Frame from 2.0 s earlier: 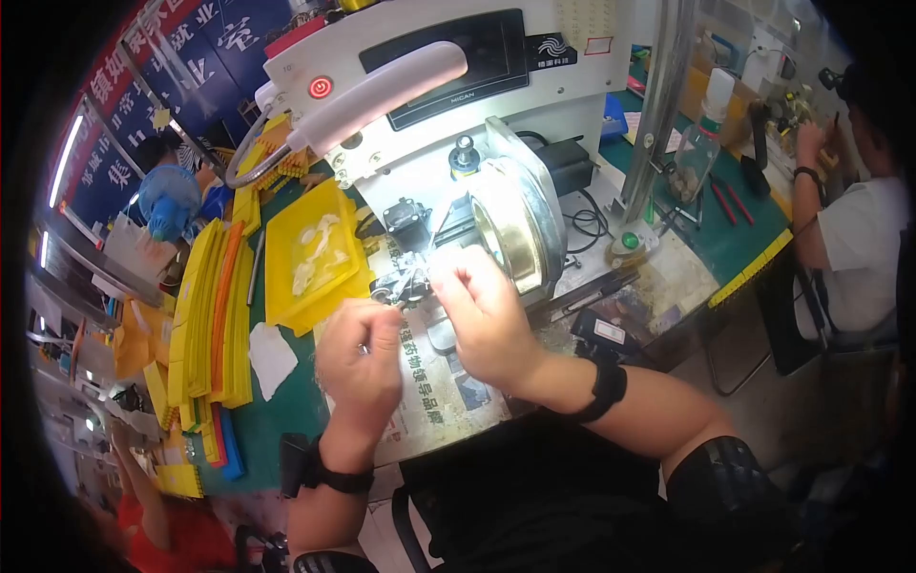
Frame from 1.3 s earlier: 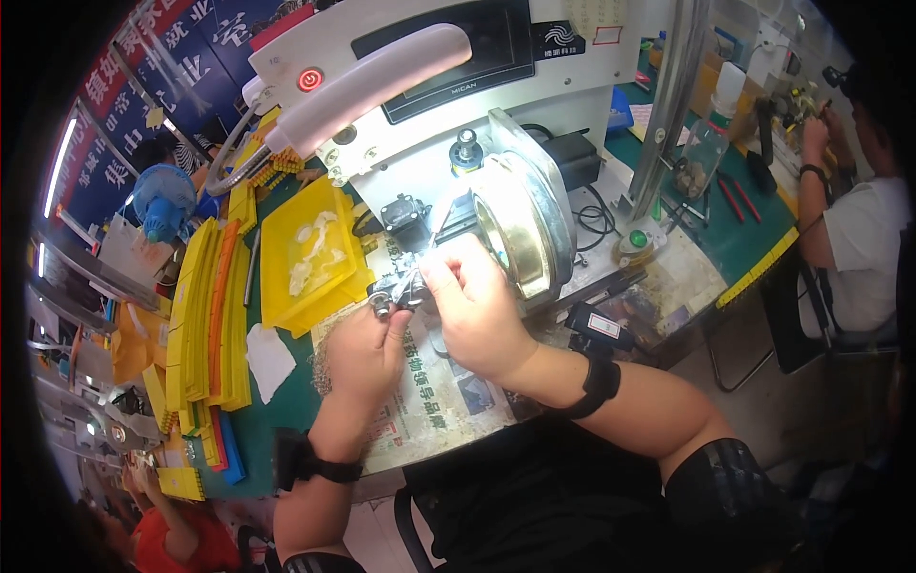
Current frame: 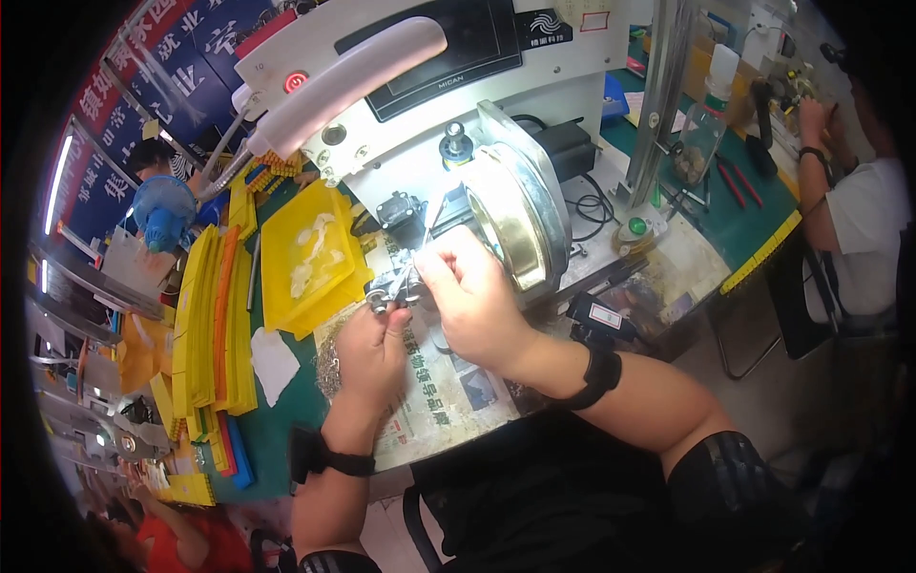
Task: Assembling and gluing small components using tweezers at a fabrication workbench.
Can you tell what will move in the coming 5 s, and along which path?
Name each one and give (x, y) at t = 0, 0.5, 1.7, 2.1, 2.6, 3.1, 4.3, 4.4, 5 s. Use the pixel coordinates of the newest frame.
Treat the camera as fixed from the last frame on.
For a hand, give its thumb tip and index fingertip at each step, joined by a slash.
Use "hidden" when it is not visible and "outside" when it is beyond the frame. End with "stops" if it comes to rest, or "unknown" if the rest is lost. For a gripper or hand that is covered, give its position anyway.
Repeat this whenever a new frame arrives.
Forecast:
left hand: (403, 312)/(400, 317) (478, 366)/(468, 313) (328, 338)/(328, 325) (383, 344)/(394, 329) (373, 335)/(375, 320) stops
right hand: (423, 262)/(428, 269) (511, 341)/(499, 342) (649, 161)/(625, 168) (670, 195)/(644, 200) outside outside outside outside outside

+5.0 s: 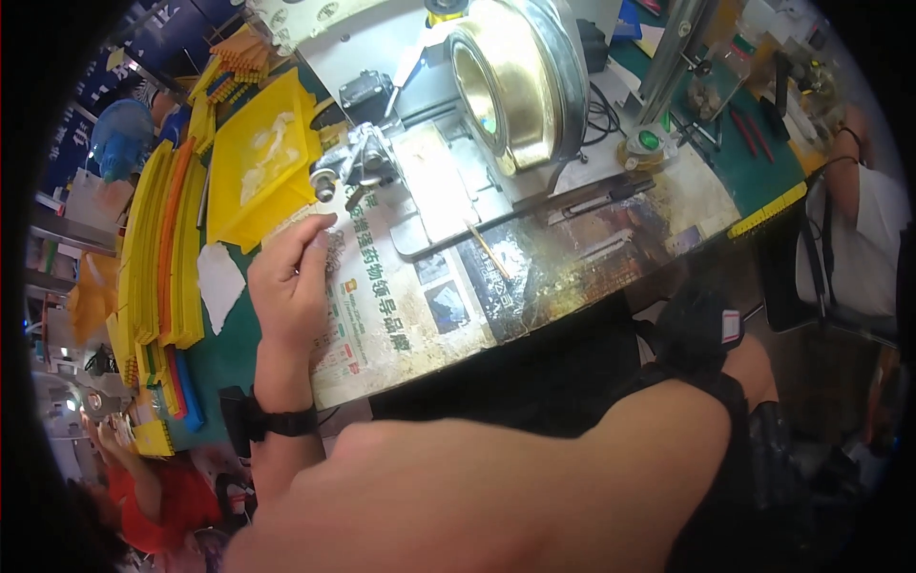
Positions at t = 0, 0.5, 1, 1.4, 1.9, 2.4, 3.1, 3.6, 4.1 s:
left hand: (319, 238)/(324, 220) (292, 173)/(284, 148) (378, 124)/(397, 127) (354, 176)/(347, 173) (458, 413)/(483, 398) (374, 223)/(363, 219) (366, 244)/(346, 210) (361, 107)/(384, 109) (362, 232)/(401, 228)
right hand: outside (390, 193)/(403, 138) (419, 152)/(404, 163) (409, 166)/(396, 186) (440, 271)/(432, 276) (396, 139)/(393, 158) (406, 184)/(398, 195) (414, 170)/(418, 185) (411, 348)/(408, 359)

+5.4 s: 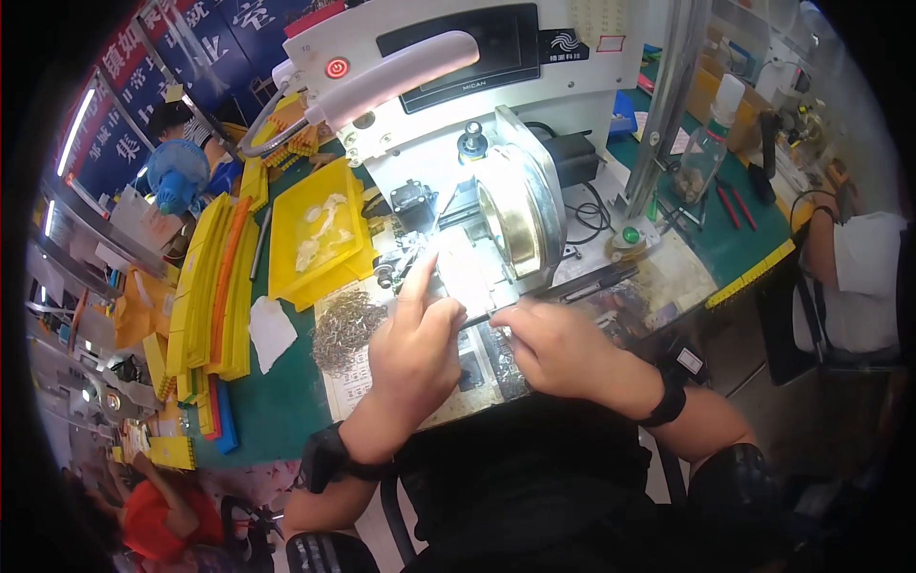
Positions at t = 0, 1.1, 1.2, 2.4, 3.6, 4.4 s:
thin wooden stick tool: (497, 321) (505, 290) (510, 294) hidden (481, 348) (481, 348)
left hand: (452, 317)/(450, 311) (450, 344)/(456, 330) (446, 344)/(453, 332) (441, 342)/(444, 337) (312, 270)/(310, 272) (367, 317)/(355, 301)
right hand: (513, 342)/(496, 323) (537, 326)/(536, 309) (538, 328)/(538, 311) (487, 347)/(483, 320) (601, 277)/(622, 222) (593, 274)/(617, 225)

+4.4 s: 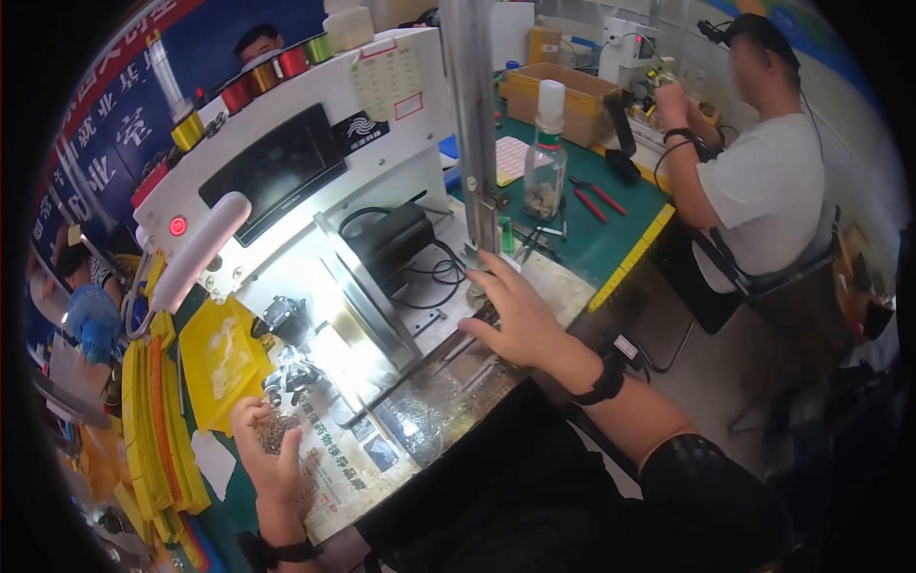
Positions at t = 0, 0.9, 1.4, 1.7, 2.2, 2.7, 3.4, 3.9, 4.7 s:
left hand: (284, 429)/(268, 417) (278, 496)/(269, 490) (285, 496)/(278, 489) (293, 495)/(286, 489) outside/(306, 570) unknown
right hand: (466, 326)/(475, 272) (652, 391)/(695, 306) (704, 449)/(772, 346) (790, 417)/(863, 238) unknown

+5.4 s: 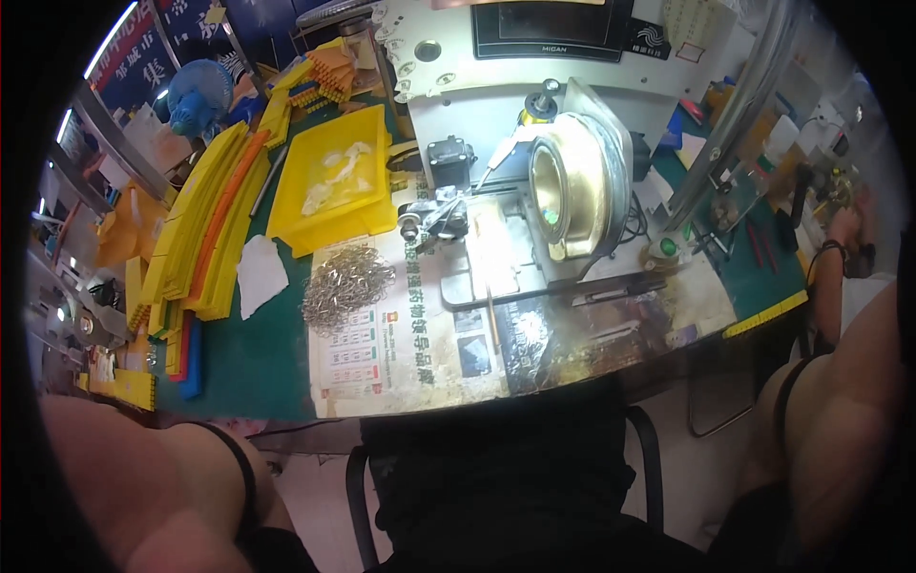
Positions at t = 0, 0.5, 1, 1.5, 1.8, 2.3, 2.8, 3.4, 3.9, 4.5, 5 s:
dark metal tweezers: (620, 292) (620, 292) (606, 307) (492, 272) (479, 230) (475, 221) (592, 299) hidden hidden hidden hidden
small thread-wrapped metal component: hidden hidden hidden hidden hidden hidden hidden (430, 242) (384, 246) (492, 268) (486, 272)
right hand: (807, 360)/(856, 280) (612, 320)/(609, 301) (624, 319)/(627, 303) (492, 265)/(472, 290) (485, 227)/(470, 263) (482, 223)/(468, 260) (572, 334)/(579, 304) (470, 203)/(460, 213) (476, 206)/(469, 220) (500, 264)/(497, 277) (513, 295)/(504, 296)

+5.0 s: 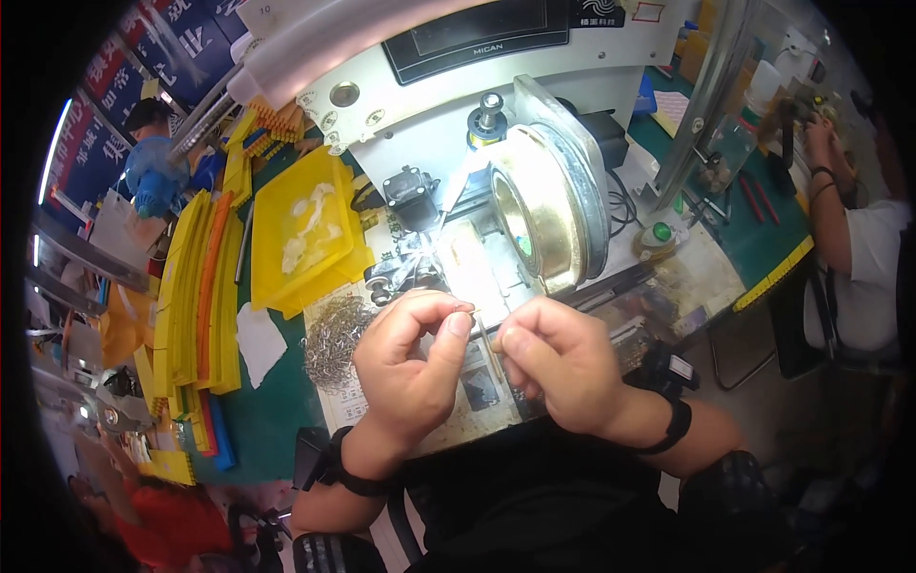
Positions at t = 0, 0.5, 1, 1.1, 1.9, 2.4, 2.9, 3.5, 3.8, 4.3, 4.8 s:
translucent glue bottle with green nozzle: (761, 82) (761, 82) (761, 82) (761, 82) (761, 82) (787, 213) (589, 287) (585, 285) (585, 284) (647, 274) (456, 365)
small thread-wrapped metal component: (471, 312) (486, 317) (488, 318) (489, 317) (461, 319) (492, 308) (494, 308) (496, 309) (496, 309) (497, 310) (463, 307)
left hand: (458, 317)/(457, 311) (471, 324)/(469, 318) (473, 322)/(475, 316) (474, 321)/(476, 315) (446, 315)/(451, 317) (475, 317)/(475, 314) (480, 315)/(479, 310) (483, 314)/(480, 310) unknown
right hand: (502, 334)/(493, 335) (503, 322)/(504, 304) (506, 320)/(504, 303) (506, 321)/(503, 305) (775, 104)/(780, 102) (828, 225)/(803, 180) (584, 328)/(610, 252) (579, 327)/(603, 254) (577, 325)/(604, 257) (687, 309)/(697, 238) (479, 360)/(463, 372)

